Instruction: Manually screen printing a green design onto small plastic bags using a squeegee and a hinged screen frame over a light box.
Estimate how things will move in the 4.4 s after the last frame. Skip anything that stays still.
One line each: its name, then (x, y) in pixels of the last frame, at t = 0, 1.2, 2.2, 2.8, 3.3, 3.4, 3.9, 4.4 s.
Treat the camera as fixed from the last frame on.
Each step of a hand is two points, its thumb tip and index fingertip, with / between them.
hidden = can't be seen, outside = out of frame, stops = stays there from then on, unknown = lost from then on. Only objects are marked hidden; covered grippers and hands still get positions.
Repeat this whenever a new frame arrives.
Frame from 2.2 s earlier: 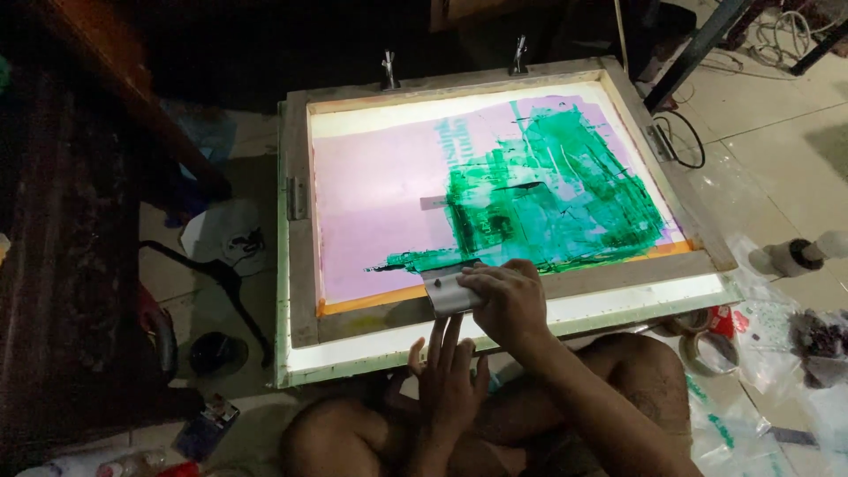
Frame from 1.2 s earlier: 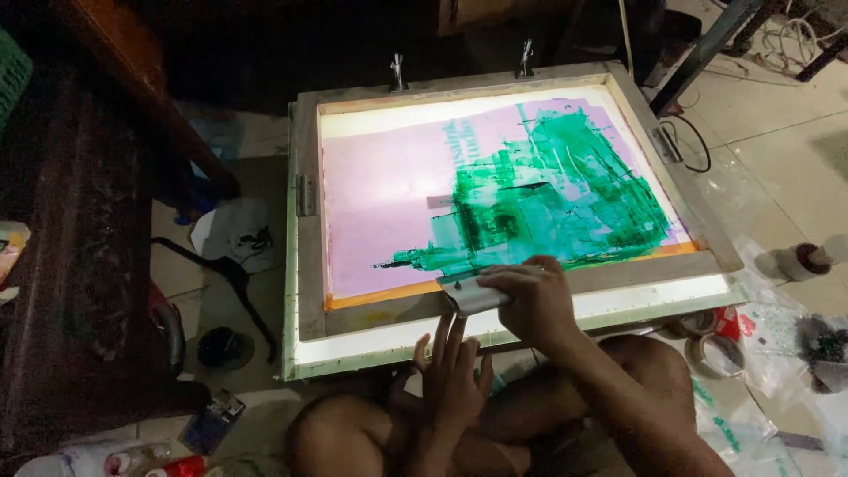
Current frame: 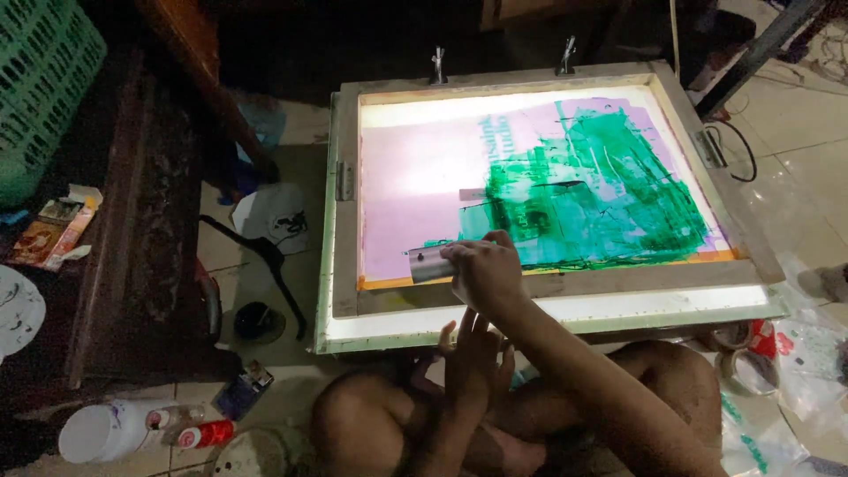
metal-handled squeegee: (437, 264) (489, 192) (479, 187) (485, 199) (554, 179) (552, 177) (563, 192) (508, 172)
left hand: (507, 351)/(502, 341) (505, 351)/(496, 342) (505, 352)/(497, 343) (543, 350)/(537, 309) (583, 334)/(566, 295) (583, 331)/(567, 294) (583, 334)/(569, 292) (584, 330)/(573, 287)
right hand: (462, 259)/(444, 252) (522, 199)/(510, 188) (507, 190)/(492, 181) (518, 199)/(505, 192) (586, 181)/(566, 173) (585, 184)/(567, 176) (593, 193)/(578, 183) (538, 173)/(524, 164)

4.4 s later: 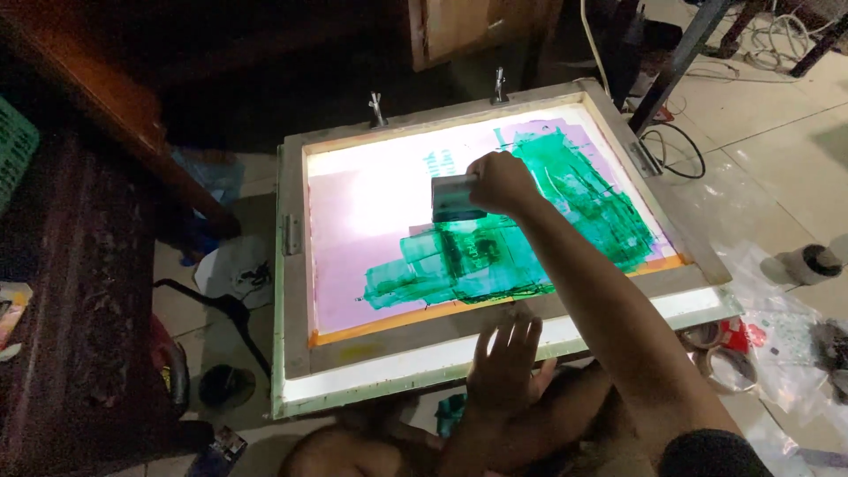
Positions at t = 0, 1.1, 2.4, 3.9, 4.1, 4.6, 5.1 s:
metal-handled squeegee: (458, 197) (461, 195) (481, 275) (418, 326) (423, 324) (425, 313) (424, 311)
wooden screen printing frame: (484, 223) (484, 223) (484, 223) (484, 223) (484, 223) (494, 216) (508, 229)
left hand: (550, 359)/(533, 316) (551, 361)/(532, 320) (546, 365)/(532, 328) (503, 415)/(500, 398) (474, 393)/(469, 393) (443, 345)/(438, 311) (426, 329)/(441, 311)
right hand: (488, 197)/(474, 187) (491, 195)/(476, 191) (504, 270)/(500, 269) (449, 346)/(422, 324) (501, 361)/(488, 333) (544, 325)/(558, 322) (547, 332)/(571, 354)

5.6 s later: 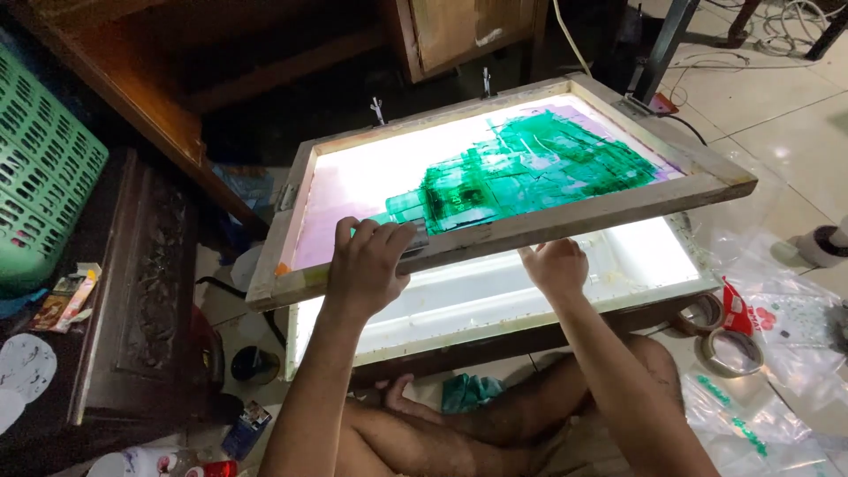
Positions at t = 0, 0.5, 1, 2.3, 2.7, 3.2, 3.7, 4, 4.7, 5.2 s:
metal-handled squeegee: (400, 238) (401, 245) (404, 250) (406, 255) (410, 253) (407, 261) (408, 260) (392, 264) (403, 265) (408, 277)
wooden screen printing frame: (481, 180) (475, 184) (475, 196) (446, 190) (461, 180) (450, 191) (458, 189) (455, 185) (443, 196) (470, 196)
small clear plastic bag with green print: hidden hidden (508, 279) (704, 407) outside outside outside stops
left hand: (400, 265)/(412, 229) (404, 270)/(414, 238) (407, 282)/(416, 251) (407, 279)/(415, 252) (411, 280)/(416, 251) (412, 288)/(415, 254) (416, 292)/(418, 257) (401, 298)/(402, 271) (416, 295)/(420, 260) (471, 331)/(483, 280)
right hand: (531, 252)/(535, 264) (529, 255)/(530, 261) (548, 319)/(566, 295) (804, 466)/(796, 473) outside outside outside outside outside outside

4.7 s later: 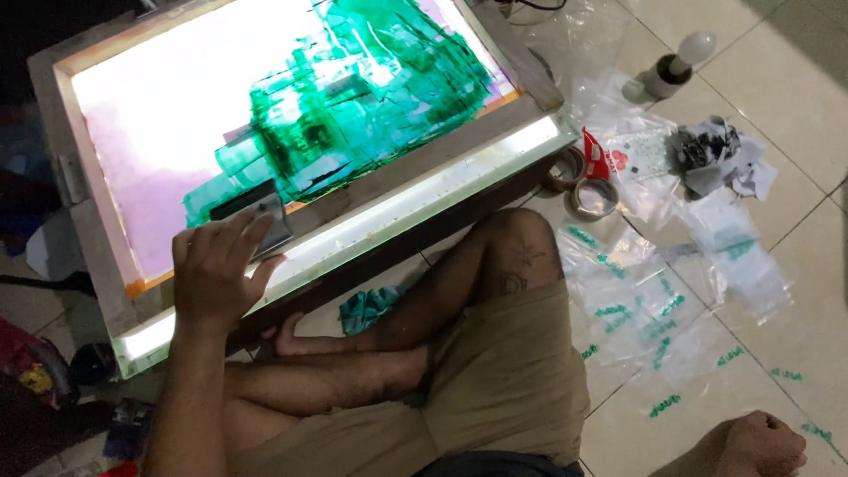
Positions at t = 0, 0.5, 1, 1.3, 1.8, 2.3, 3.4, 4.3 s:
wooden screen printing frame: (285, 119) (319, 113) stops
small clear plastic bag with green print: (786, 378) (786, 378) (786, 378) (791, 363) (666, 317) (440, 239) (289, 303) (315, 379)
left hand: (280, 253)/(267, 213) (351, 274)/(346, 218) (594, 336)/(622, 312) (637, 378)/(681, 360) (610, 355)/(649, 324) (456, 306)/(445, 289) (274, 288)/(277, 280) (387, 366)/(376, 383)
right hand: (776, 422)/(766, 429) (771, 400)/(771, 416) (754, 394)/(755, 397) (757, 395)/(756, 398) (672, 316)/(666, 316) (465, 278)/(458, 276) (395, 295)/(409, 243) (395, 365)/(403, 377)

